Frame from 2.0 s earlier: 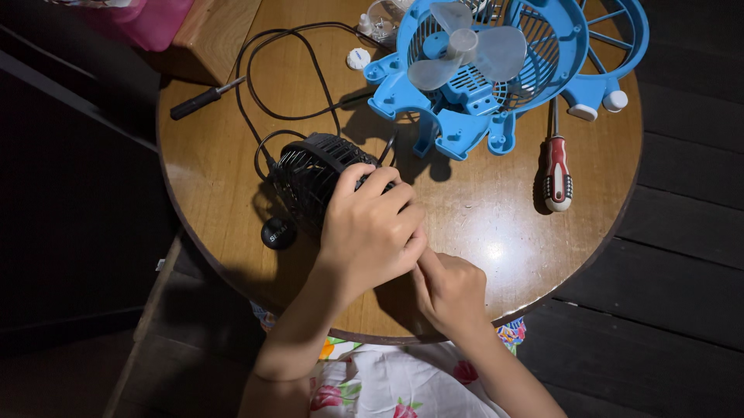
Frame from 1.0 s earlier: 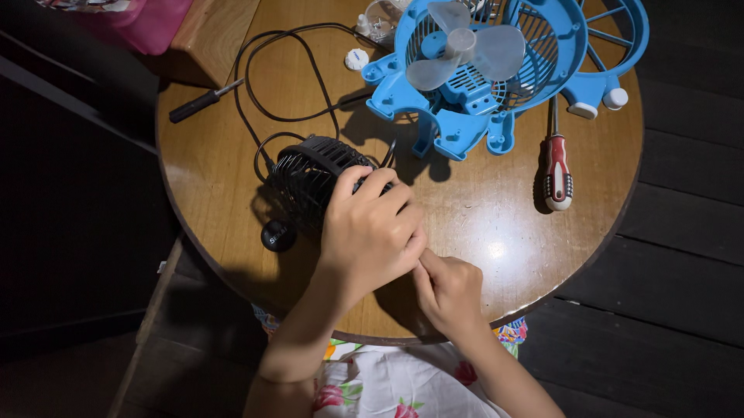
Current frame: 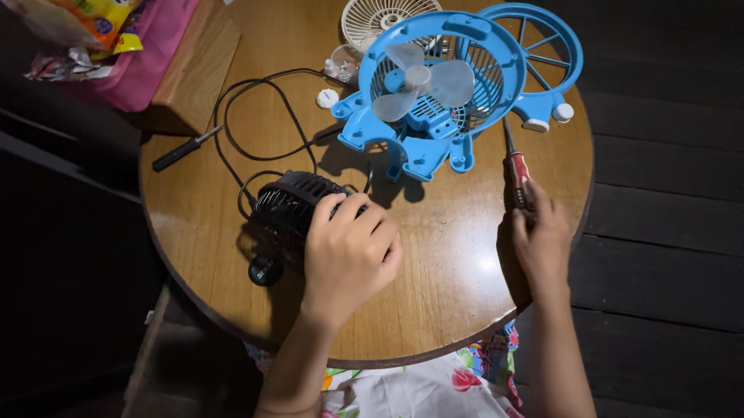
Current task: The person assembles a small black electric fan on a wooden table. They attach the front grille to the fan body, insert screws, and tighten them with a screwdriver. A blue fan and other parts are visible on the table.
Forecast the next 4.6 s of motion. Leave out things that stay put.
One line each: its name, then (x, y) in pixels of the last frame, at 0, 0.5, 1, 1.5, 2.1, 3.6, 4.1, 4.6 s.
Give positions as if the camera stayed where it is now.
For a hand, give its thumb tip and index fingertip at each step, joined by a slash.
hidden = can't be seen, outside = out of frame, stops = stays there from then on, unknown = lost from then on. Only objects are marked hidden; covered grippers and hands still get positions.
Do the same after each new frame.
small black electric fan: (312, 218) (326, 219) (336, 206) (333, 207) (332, 206) (332, 211) (332, 215) (330, 207)
red and white flag-pattern screwdriver: (517, 171) (521, 230) (496, 235) (497, 238) (490, 240) (508, 237) (496, 248) (500, 277)
left hand: (393, 229)/(388, 231) (403, 196)/(393, 207) (408, 180)/(396, 187) (406, 179)/(394, 188) (406, 181)/(394, 186) (411, 182)/(394, 195) (410, 190)/(398, 196) (402, 205)/(398, 202)
right hand: (519, 213)/(530, 182) (552, 236)/(553, 228) (522, 233)/(521, 224) (525, 239)/(525, 226) (517, 241)/(519, 228) (534, 240)/(545, 214) (523, 248)/(527, 231) (507, 299)/(519, 274)

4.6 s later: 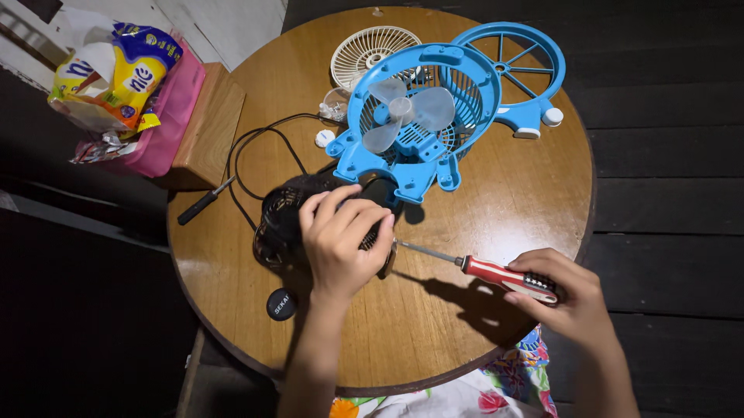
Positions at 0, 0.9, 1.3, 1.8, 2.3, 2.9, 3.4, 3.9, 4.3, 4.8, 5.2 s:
red and white flag-pattern screwdriver: (478, 268) (469, 257) (471, 251) (472, 253) (462, 255) (465, 253) (463, 253) (467, 249) (469, 241) (472, 246) (478, 249)
left hand: (388, 216)/(383, 214) (363, 224)/(368, 197) (370, 242)/(372, 224) (346, 218)/(329, 192) (353, 227)/(315, 187) (304, 227)/(250, 205) (314, 225)/(247, 170) (281, 230)/(258, 204) (263, 240)/(258, 199) (256, 245)/(266, 200) (272, 227)/(278, 183)
right hand: (509, 296)/(517, 270) (503, 284)/(506, 258) (512, 262)/(514, 239) (510, 263)/(511, 243) (501, 268)/(502, 248) (501, 267)/(504, 249) (499, 267)/(502, 249) (502, 267)/(507, 244) (507, 262)/(510, 240) (513, 261)/(513, 242) (516, 273)/(523, 243)

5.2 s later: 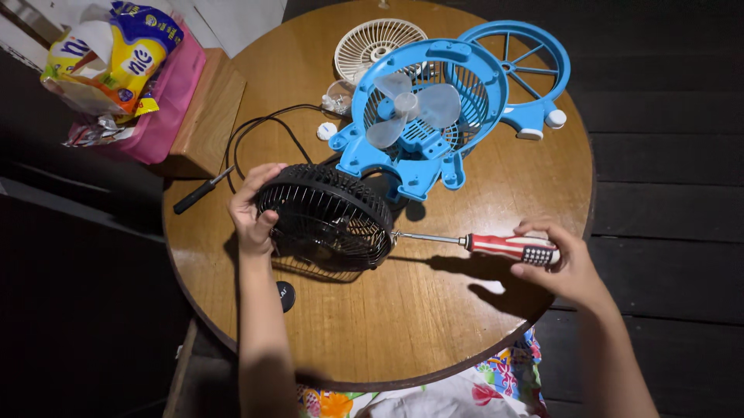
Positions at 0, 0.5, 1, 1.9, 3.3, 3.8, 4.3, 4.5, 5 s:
left hand: (275, 217)/(281, 173) (270, 215)/(272, 170) (270, 211)/(273, 169) (271, 211)/(272, 168) (265, 214)/(267, 174) stops
right hand: (516, 268)/(524, 239) (504, 279)/(511, 251) (512, 273)/(519, 248) (513, 277)/(526, 249) (512, 272)/(523, 235) (515, 255)/(525, 226) (518, 255)/(522, 224) (517, 255)/(528, 226) (519, 247)/(525, 220)

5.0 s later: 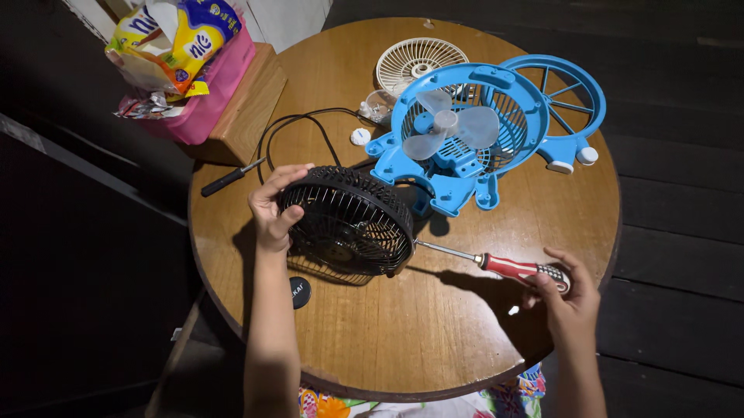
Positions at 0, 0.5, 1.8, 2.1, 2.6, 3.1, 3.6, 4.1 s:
right hand: (538, 275)/(546, 249) (540, 282)/(545, 254) (545, 281)/(545, 259) (534, 293)/(558, 267) (531, 291)/(550, 264) (534, 285)/(546, 264) (527, 281)/(535, 260) (541, 274)/(545, 255)

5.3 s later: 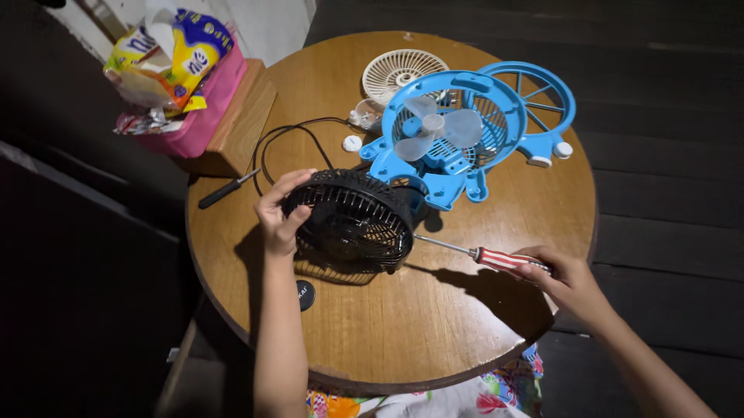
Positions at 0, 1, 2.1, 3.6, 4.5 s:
red and white flag-pattern screwdriver: (485, 257) (485, 241) (489, 239) (491, 246) (489, 255)
right hand: (522, 268)/(514, 260) (517, 264)/(524, 236) (529, 259)/(534, 229) (517, 275)/(522, 240) (522, 271)/(512, 255)

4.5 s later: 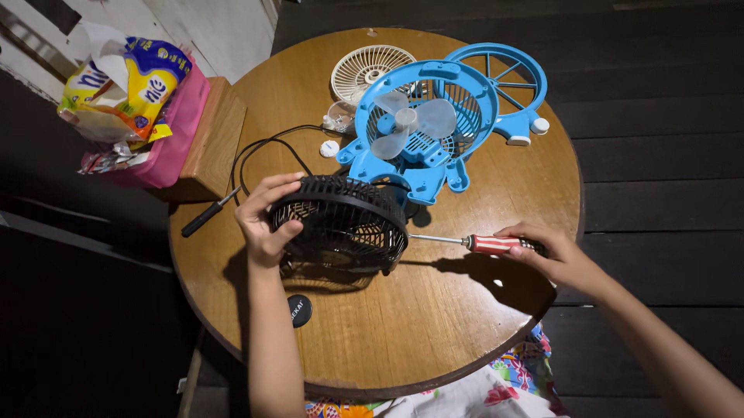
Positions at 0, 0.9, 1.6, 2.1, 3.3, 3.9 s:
red and white flag-pattern screwdriver: (478, 243) (476, 246) (473, 249) (474, 245) (469, 260) (470, 262)
left hand: (301, 225)/(297, 186) (292, 221)/(291, 184) (291, 220)/(289, 185) (288, 208)/(290, 175) (292, 182)/(304, 161) (293, 183)/(304, 161)
right hand: (512, 254)/(500, 239) (507, 269)/(508, 239) (514, 257)/(503, 243) (511, 269)/(514, 231) (500, 283)/(504, 255) (504, 267)/(494, 252)

